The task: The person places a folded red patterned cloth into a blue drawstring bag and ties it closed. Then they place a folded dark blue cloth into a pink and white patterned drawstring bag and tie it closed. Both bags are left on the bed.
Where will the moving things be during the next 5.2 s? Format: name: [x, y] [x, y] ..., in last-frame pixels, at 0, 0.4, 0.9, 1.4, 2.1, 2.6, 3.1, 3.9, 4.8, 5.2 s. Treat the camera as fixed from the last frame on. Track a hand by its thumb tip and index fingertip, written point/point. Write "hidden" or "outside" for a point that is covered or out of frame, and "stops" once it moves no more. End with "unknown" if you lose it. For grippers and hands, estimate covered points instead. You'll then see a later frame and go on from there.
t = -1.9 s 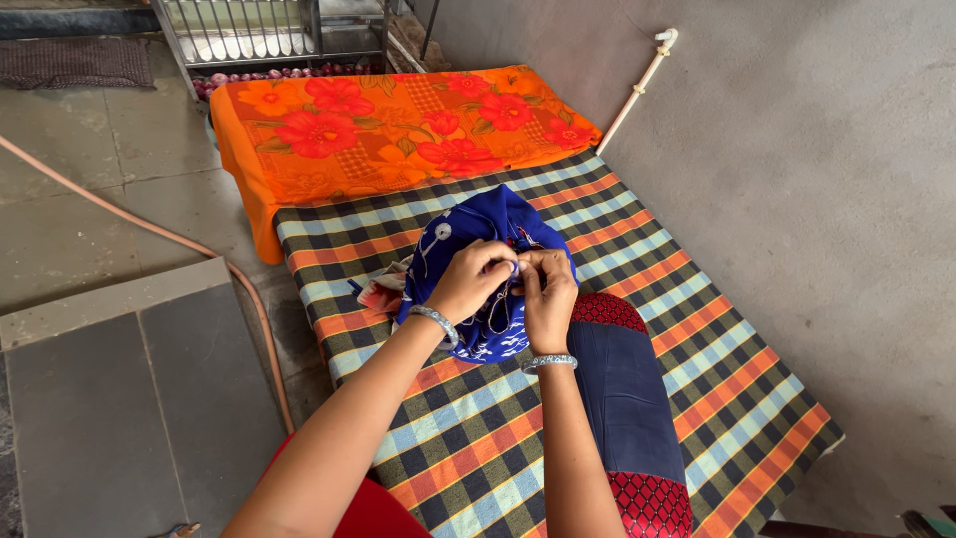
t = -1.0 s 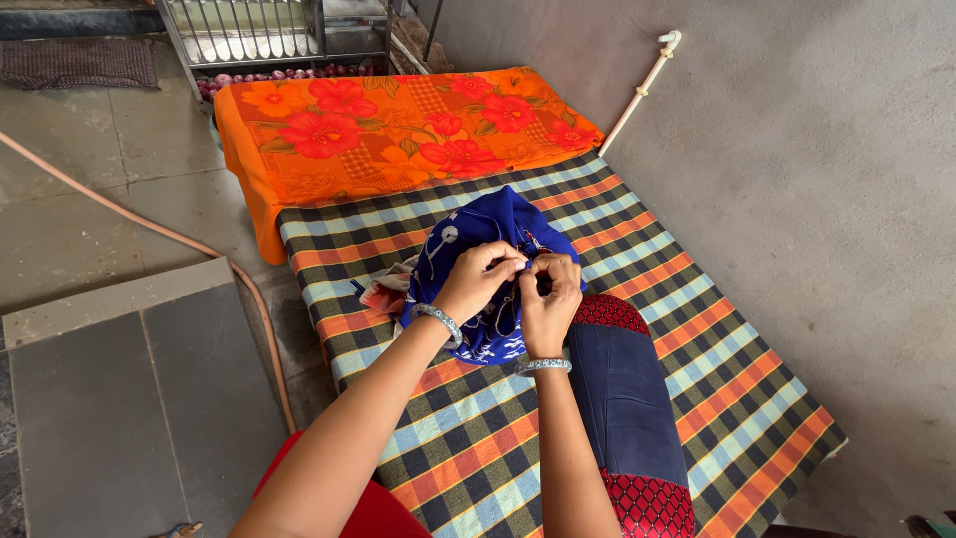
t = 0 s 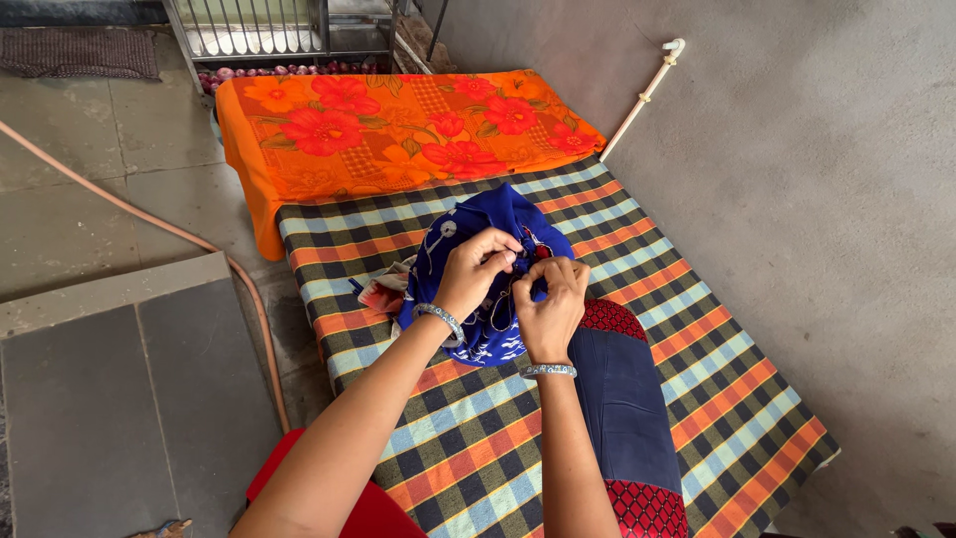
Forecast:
blue drawstring bag with white embroidery: [487, 275] [484, 272] [494, 278] [502, 313] [485, 446] [480, 461] [617, 452] [758, 431] [772, 427] [772, 427]
navy bolster with red patterned ends: [621, 414] [621, 414] [621, 414] [621, 414] [621, 414] [621, 414] [623, 411] [624, 406] [581, 385] [548, 381]
left hand: [513, 252]/[517, 248] [506, 245]/[497, 231] [504, 250]/[500, 220] [474, 284]/[470, 282] [450, 401]/[463, 422] [447, 463]/[442, 438] [597, 460]/[599, 413] [681, 500]/[692, 477] [533, 413]/[512, 411] [468, 413]/[451, 399]
right hand: [528, 278]/[533, 280] [521, 286]/[525, 285] [488, 304]/[531, 236] [534, 342]/[546, 322] [571, 470]/[544, 472] outside/[554, 511] outside [705, 493]/[730, 476] [584, 476]/[574, 475] [512, 438]/[515, 445]

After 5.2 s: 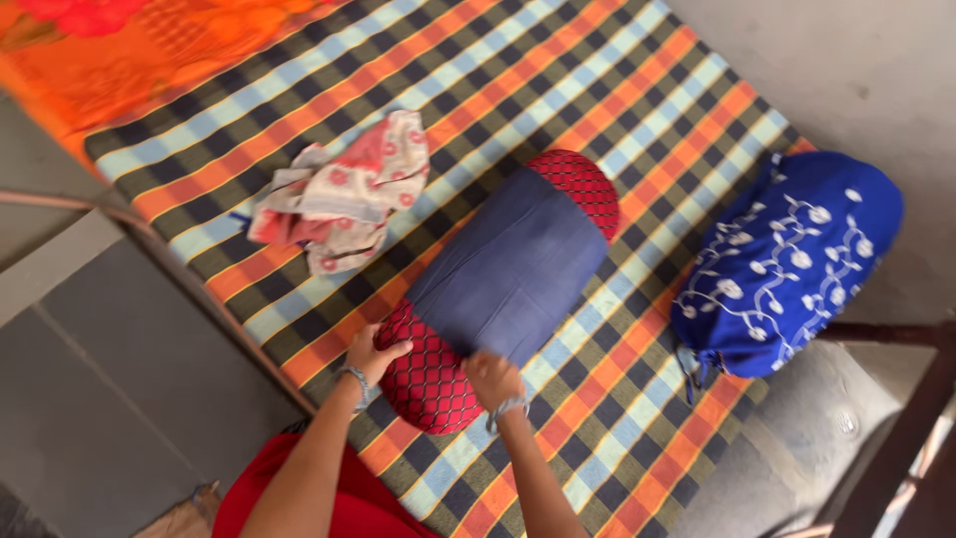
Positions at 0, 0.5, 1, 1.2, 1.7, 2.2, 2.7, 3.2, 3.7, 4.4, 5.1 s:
navy bolster with red patterned ends: [505, 276] [502, 263] [500, 252] [500, 254] [517, 257] [526, 255] [514, 276] stops
pink and white patterned drawstring bag: [347, 194] [347, 194] [347, 194] [351, 188] [440, 255] [441, 260] [439, 268] [437, 290] [447, 312] [450, 309] [437, 291]
left hand: [409, 346]/[392, 329] [358, 295]/[349, 275] [343, 251]/[340, 232] [341, 233]/[338, 201] [522, 341]/[547, 325] [431, 300]/[439, 278] [444, 331]/[447, 313] [443, 396]/[451, 376] [429, 410]/[436, 397] [412, 327]/[415, 320] [457, 277]/[453, 223]
right hand: [465, 362]/[473, 365] [413, 347]/[474, 280] [410, 339]/[475, 280] [410, 338]/[477, 281] [428, 350]/[461, 303] [430, 352]/[435, 329] [431, 348]/[426, 336] [447, 320]/[459, 311] [450, 330]/[450, 317] [449, 339]/[457, 318] [448, 237]/[463, 212]

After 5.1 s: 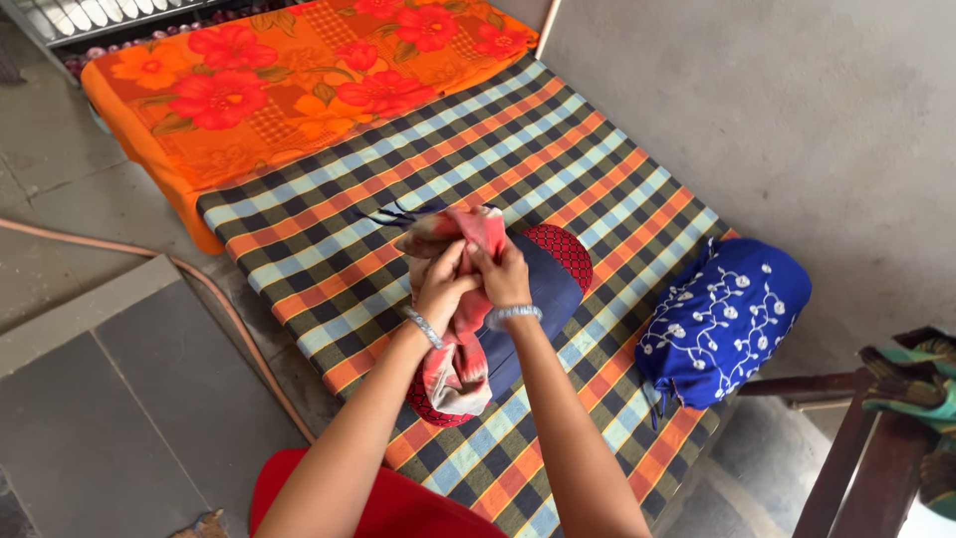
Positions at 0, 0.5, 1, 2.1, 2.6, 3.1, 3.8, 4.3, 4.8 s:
pink and white patterned drawstring bag: [459, 299] [448, 277] [439, 283] [445, 309] [454, 299] [467, 282] [473, 292] [496, 289] [480, 297]
left hand: [478, 277]/[476, 242] [403, 238]/[401, 215] [408, 219]/[411, 210] [443, 242]/[440, 246] [377, 229]/[384, 228] [369, 236]/[404, 232] [346, 233]/[352, 240] [426, 280]/[412, 249] [342, 238]/[374, 231]
right hand: [472, 251]/[481, 238] [453, 207]/[435, 192] [433, 225]/[438, 207] [452, 277]/[465, 264] [527, 281]/[497, 244] [556, 255]/[581, 176] [594, 267]/[571, 239] [606, 258]/[594, 194] [615, 292]/[583, 264]

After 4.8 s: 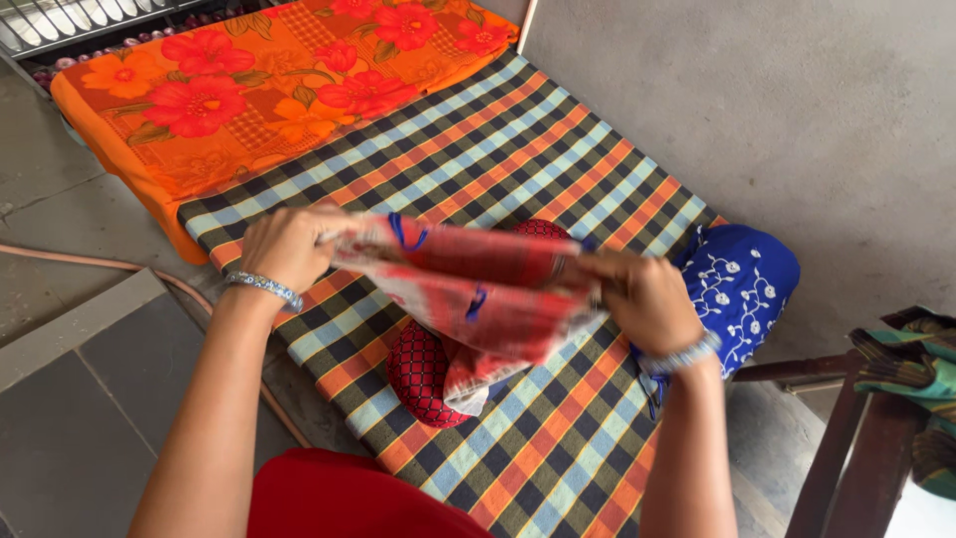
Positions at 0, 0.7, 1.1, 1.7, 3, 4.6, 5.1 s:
navy bolster with red patterned ends: [433, 366] [433, 366] [433, 366] [489, 327] [438, 338] stops
pink and white patterned drawstring bag: [471, 299] [548, 191] [542, 162] [497, 222] [437, 257] [526, 154] [469, 222]
left hand: [326, 243]/[358, 235] [479, 140]/[484, 80] [466, 220]/[461, 184] [450, 325]/[421, 290] [373, 327]/[379, 295] unknown
right hand: [607, 289]/[574, 262] [678, 178]/[698, 167] [609, 252]/[609, 240] [494, 341]/[536, 321] [471, 372]/[484, 353] [560, 166]/[560, 142] [508, 274]/[507, 255]

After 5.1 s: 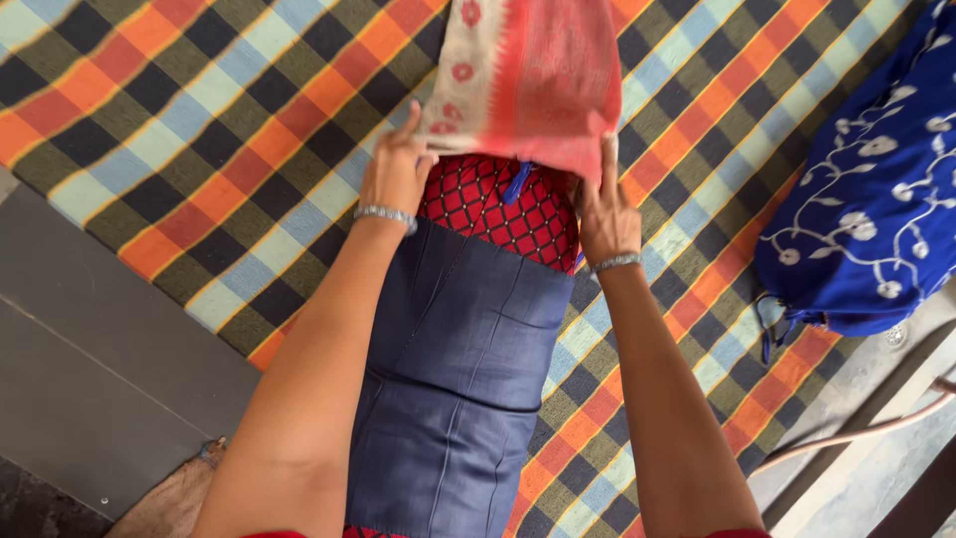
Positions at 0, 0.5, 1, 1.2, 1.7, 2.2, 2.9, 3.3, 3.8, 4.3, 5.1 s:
pink and white patterned drawstring bag: [530, 78] [492, 141] [507, 146] [507, 144] [510, 200] [515, 210] [514, 199] [503, 232] [504, 228] [495, 221] [508, 241]
left hand: [429, 161]/[428, 148] [420, 137]/[402, 115] [403, 170]/[418, 148] [413, 178]/[417, 136] [383, 290]/[422, 254] [378, 362]/[408, 348] [410, 324]/[418, 319] [383, 387]/[394, 386] [380, 351]/[391, 319] [377, 356]/[386, 338] [373, 390]/[377, 367]
right hand: [586, 191]/[591, 157] [578, 205]/[569, 193] [579, 215]/[585, 189] [575, 226]/[583, 200] [574, 345]/[579, 320] [570, 389]/[566, 366] [565, 357]/[559, 350] [533, 412]/[535, 422] [570, 370]/[559, 360] [564, 370]/[552, 355] [506, 436]/[519, 413]

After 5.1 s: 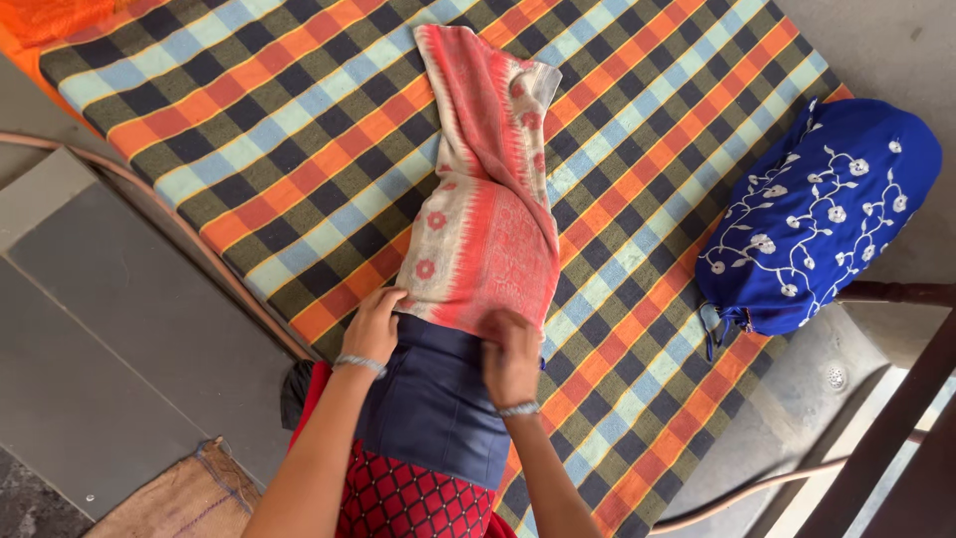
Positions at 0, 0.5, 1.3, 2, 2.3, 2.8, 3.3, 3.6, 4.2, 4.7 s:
navy bolster with red patterned ends: [450, 359] [450, 359] [416, 345] [403, 364] [473, 401] [464, 407] [464, 407] [464, 407] [463, 405] [477, 373]
pink and white patterned drawstring bag: [490, 194] [478, 232] [513, 216] [499, 222] [504, 235] [508, 239] [505, 273] [500, 282] [501, 267] [506, 242]
left hand: [392, 316]/[396, 295] [398, 346]/[395, 342] [523, 405]/[515, 370] [367, 307]/[335, 308] [415, 386]/[392, 397] [432, 314]/[432, 304] [419, 369]/[410, 361] [403, 387]/[399, 373] [387, 327]/[393, 321] [388, 273]/[393, 268]
right hand: [495, 346]/[504, 321] [470, 380]/[470, 375] [498, 391]/[485, 381] [480, 342]/[508, 334] [535, 372]/[555, 357] [525, 352]/[530, 335] [509, 381]/[507, 380] [511, 413]/[525, 391] [560, 365]/[551, 365] [587, 350]/[581, 332]

